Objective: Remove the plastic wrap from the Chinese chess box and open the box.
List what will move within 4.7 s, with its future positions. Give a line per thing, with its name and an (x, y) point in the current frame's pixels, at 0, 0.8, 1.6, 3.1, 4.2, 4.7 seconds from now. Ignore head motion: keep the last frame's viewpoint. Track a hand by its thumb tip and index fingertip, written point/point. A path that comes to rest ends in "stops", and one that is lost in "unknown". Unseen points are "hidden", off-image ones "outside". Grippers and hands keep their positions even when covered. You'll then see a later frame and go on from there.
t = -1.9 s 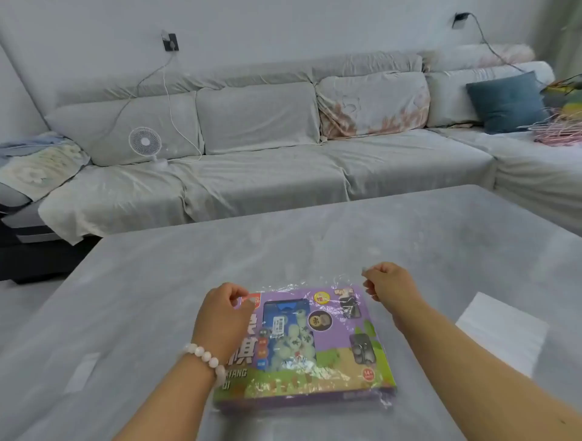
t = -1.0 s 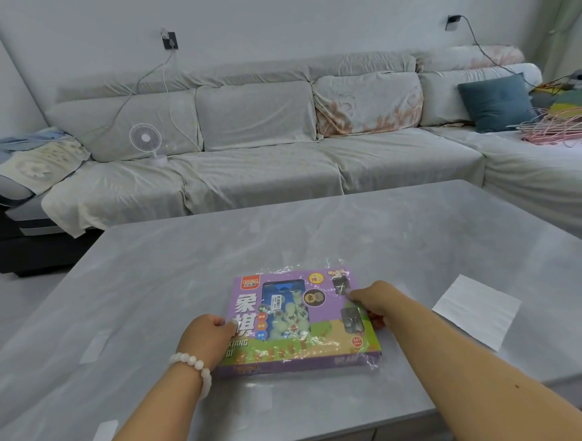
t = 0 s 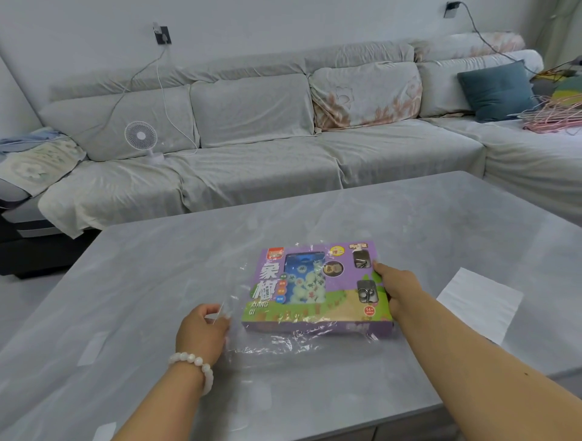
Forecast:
purple Chinese chess box: (318, 286) (311, 261) (296, 261) stops
clear plastic wrap: (289, 318) (292, 321) (302, 326) (324, 245) (461, 243) (461, 243)
blue chess case with clear lid: (304, 277) (301, 247) (286, 248) stops
left hand: (227, 309)/(223, 308) (225, 311)/(223, 312) (244, 303)/(236, 332) (265, 264)/(267, 265) (307, 281)/(298, 273) (300, 280)/(286, 270)
right hand: (367, 265)/(369, 276) (356, 256)/(351, 257) (350, 305)/(360, 309) (397, 245)/(412, 213) (432, 258)/(444, 246) (356, 243)/(369, 233)

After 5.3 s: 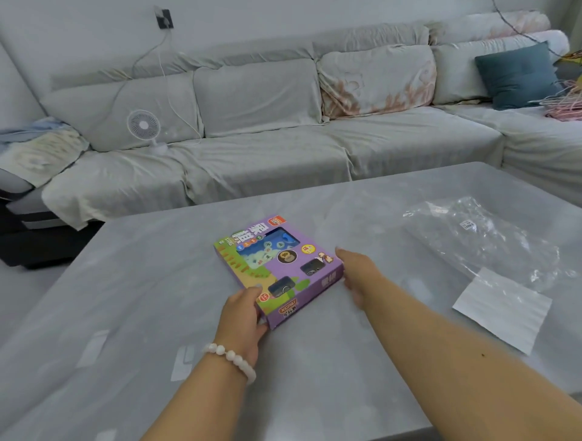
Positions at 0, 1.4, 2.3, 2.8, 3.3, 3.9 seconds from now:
purple Chinese chess box: (278, 266) (270, 259) (266, 255) (242, 251) stops
clear plastic packaging tray: hidden (294, 303) (298, 317) (307, 313) (313, 316) (334, 328)
blue chess case with clear lid: (269, 248) (269, 252) (294, 283) (296, 291) (305, 296) (326, 309)
metal wire puzzle: hidden hidden hidden (347, 303) (369, 311) (395, 319)
metal ring puzzle: hidden hidden (299, 324) (329, 335) (341, 340) (380, 364)
red-lined white chess board sheet: hidden hidden (261, 255) hidden hidden (288, 293)
left hand: (263, 286)/(270, 285) (266, 306)/(290, 273) (281, 283)/(276, 264) (266, 274)/(256, 269) (259, 278)/(252, 268) (249, 265)/(245, 275)
right hand: (334, 251)/(329, 263) (320, 294)/(306, 284) (345, 303)/(330, 301) (363, 297)/(354, 298) (340, 277)/(352, 267) (388, 285)/(375, 284)

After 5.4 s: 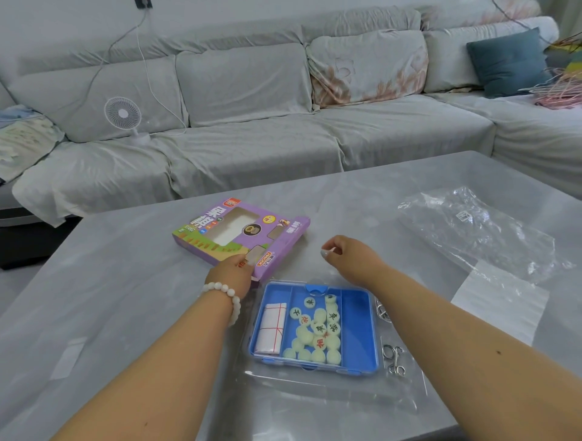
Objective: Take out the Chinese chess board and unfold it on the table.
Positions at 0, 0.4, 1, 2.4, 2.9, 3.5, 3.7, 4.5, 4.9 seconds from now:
purple Chinese chess box: (242, 235) (287, 218) (314, 203) (317, 207) stops
metal wire puzzle: (383, 312) (383, 312) (383, 312) hidden (357, 291) (341, 250) stops
metal ring puzzle: (394, 360) (394, 360) (394, 360) (394, 360) (394, 360) (394, 360) (394, 360) (374, 353) (372, 346)
left hand: (248, 258)/(247, 261) (266, 245)/(271, 235) (298, 227)/(292, 220) (241, 330)/(241, 315) (242, 339)/(240, 312) (241, 341)/(241, 311) (239, 339)/(242, 314) (237, 333)/(239, 311) (237, 333)/(238, 311)
right hand: (322, 248)/(323, 249) (340, 235)/(351, 231) (354, 212)/(349, 219) (356, 288)/(348, 287) (354, 292)/(351, 294) (360, 254)/(351, 246) (355, 281)/(358, 285) (377, 338)/(371, 334) (376, 343)/(369, 343)

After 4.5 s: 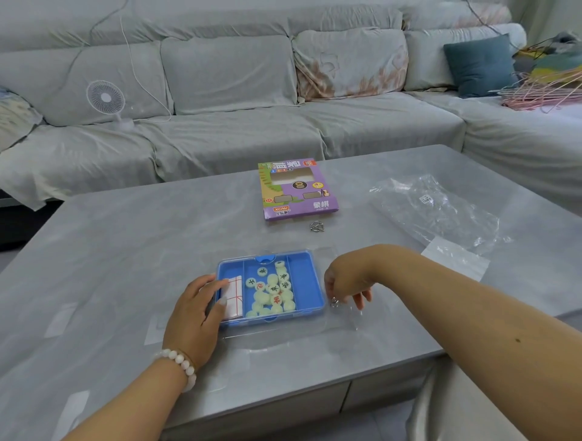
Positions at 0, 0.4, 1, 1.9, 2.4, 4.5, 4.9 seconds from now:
blue chess case with clear lid: (270, 287) (270, 287) (270, 287) (270, 290) (269, 287) (187, 254) (247, 236)
metal ring puzzle: (336, 301) (335, 297) (323, 267) (301, 225) (301, 225) hidden hidden
red-lined white chess board sheet: (233, 297) (233, 297) (233, 297) (233, 297) (233, 297) (169, 284) (207, 253)
left hand: (220, 294)/(222, 277) (220, 294)/(222, 276) (221, 296)/(222, 277) (226, 297)/(216, 271) (227, 293)/(214, 269) (155, 275)/(165, 272) (201, 236)/(215, 235)
right hand: (342, 296)/(338, 295) (342, 300)/(336, 301) (331, 265)/(329, 267) (258, 253)/(273, 253) (247, 241)/(273, 254) (328, 219)/(325, 221) (281, 208)/(281, 218)

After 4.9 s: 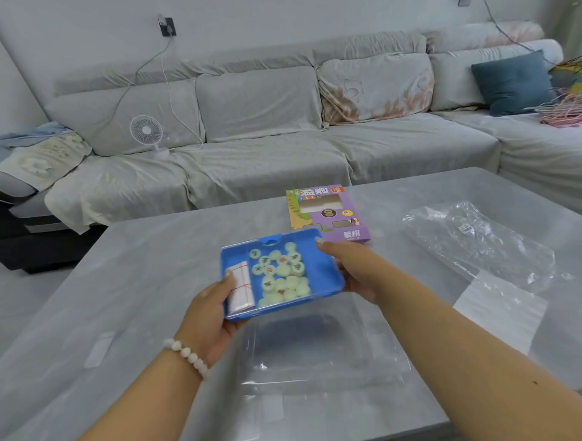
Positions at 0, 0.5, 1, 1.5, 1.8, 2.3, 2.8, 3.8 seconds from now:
clear plastic packaging tray: (320, 341) (321, 340) (232, 305) (244, 243) (252, 222) (257, 226) stops
blue chess case with clear lid: (281, 273) (351, 244) (329, 253) (309, 255) (310, 247) (303, 273) (298, 352) (287, 350)
red-lined white chess board sheet: (239, 287) (312, 238) (289, 247) (271, 249) (274, 243) (263, 278) (262, 319) (265, 313)
left hand: (234, 272)/(248, 271) (336, 382)/(333, 356) (266, 358)/(264, 315) (226, 283)/(249, 255) (247, 244)/(246, 235) (265, 256)/(265, 256) (268, 315)/(266, 308) (287, 345)/(257, 312)
right hand: (314, 243)/(313, 252) (388, 229)/(389, 237) (361, 238)/(364, 243) (338, 243)/(339, 247) (337, 233)/(338, 238) (328, 255)/(328, 263) (333, 318)/(347, 316) (305, 324)/(309, 318)

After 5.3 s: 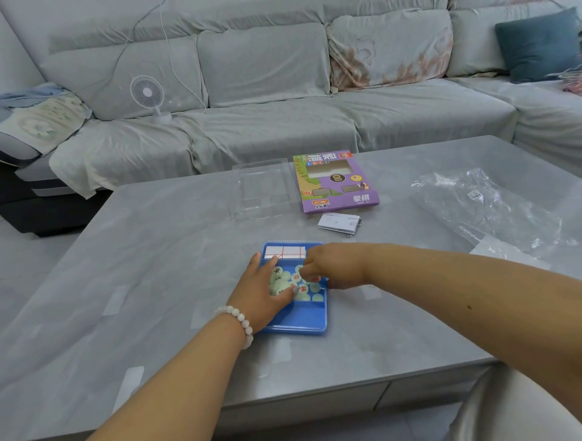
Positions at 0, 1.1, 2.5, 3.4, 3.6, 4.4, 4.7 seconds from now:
blue chess case with clear lid: (294, 287) (297, 290) (194, 266) stops
small folded white leaflet: (339, 223) (339, 223) (339, 223) (339, 223) (341, 218) (356, 213) (356, 213)
red-lined white chess board sheet: (285, 252) (285, 252) (266, 235) (292, 250) (293, 257) (298, 260) (285, 260)
left hand: (297, 283)/(276, 252) (325, 271)/(293, 264) (89, 275)/(87, 268) (284, 270)/(281, 249) (286, 268)/(282, 256) (291, 248)/(280, 244) (282, 226)/(272, 234)
right hand: (323, 280)/(313, 276) (335, 273)/(332, 264) (294, 242)/(287, 243) (326, 232)/(319, 238) (326, 243)/(325, 234) (305, 242)/(309, 230) (288, 236)/(303, 223)

